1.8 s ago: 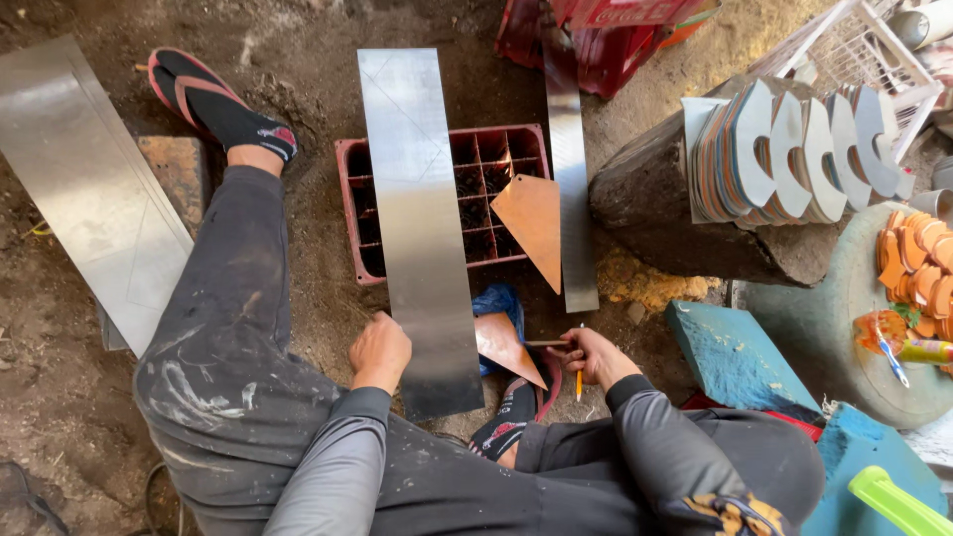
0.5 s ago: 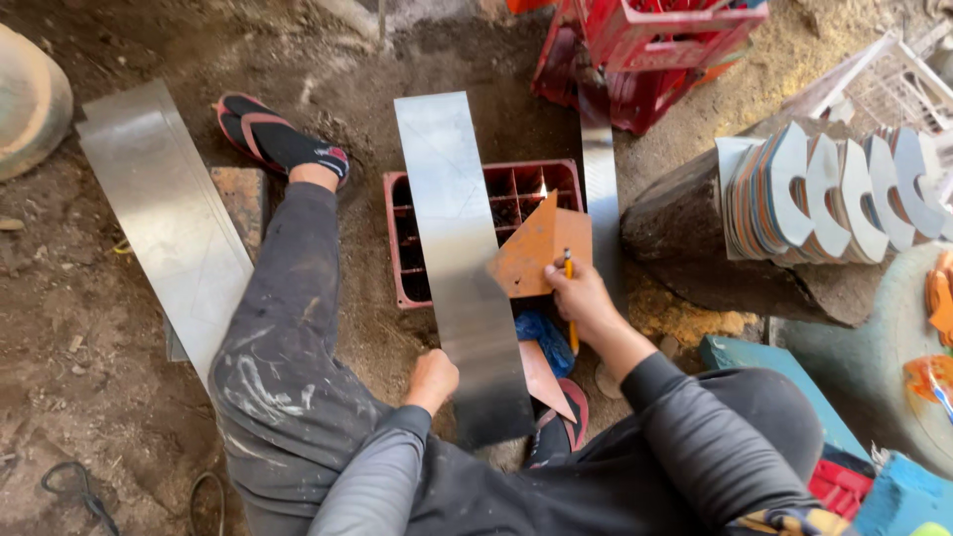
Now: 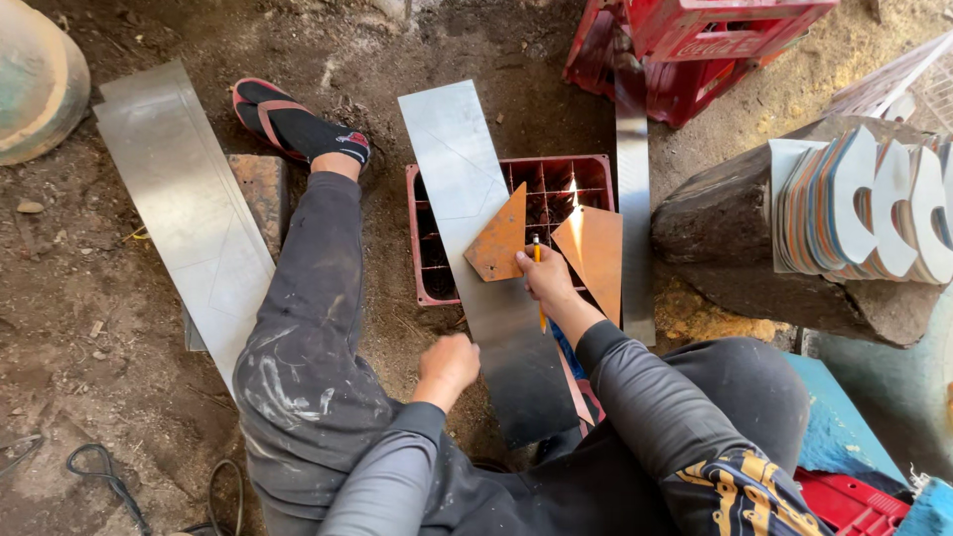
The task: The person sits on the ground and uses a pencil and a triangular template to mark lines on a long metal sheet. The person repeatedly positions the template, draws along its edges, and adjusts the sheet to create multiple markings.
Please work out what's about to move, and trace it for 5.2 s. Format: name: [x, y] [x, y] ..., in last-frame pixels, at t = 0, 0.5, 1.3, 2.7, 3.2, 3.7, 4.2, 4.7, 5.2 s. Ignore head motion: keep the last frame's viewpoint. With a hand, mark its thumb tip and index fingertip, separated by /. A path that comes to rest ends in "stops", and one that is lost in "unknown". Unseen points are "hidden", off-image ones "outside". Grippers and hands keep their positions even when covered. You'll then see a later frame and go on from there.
yellow pencil: [539, 283] [532, 257] [529, 249] [518, 241] stops
left hand: [476, 348]/[465, 350] [466, 282]/[458, 258] [474, 282]/[468, 252] [469, 277]/[459, 244] stops

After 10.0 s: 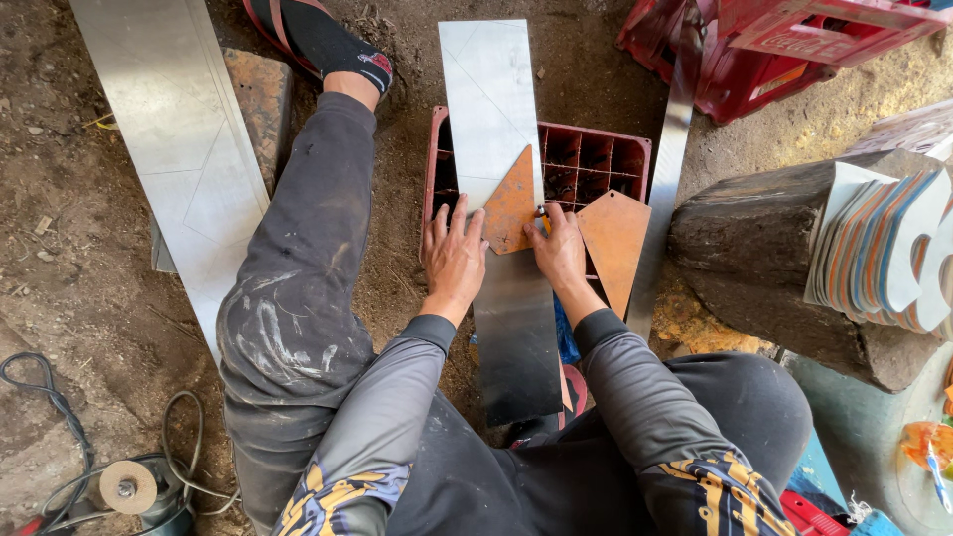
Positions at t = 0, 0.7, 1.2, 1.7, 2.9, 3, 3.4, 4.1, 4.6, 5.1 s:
yellow pencil: [545, 222] [542, 217] [553, 242] [550, 218] [542, 223] stops
left hand: [484, 244]/[480, 210] [493, 242]/[489, 216] [514, 237]/[497, 228] [497, 242]/[482, 245] [483, 237]/[481, 208] stops
right hand: [527, 225]/[541, 211] [525, 219]/[544, 221] [549, 192]/[537, 213] [531, 218]/[544, 201] [525, 228]/[541, 200] stops

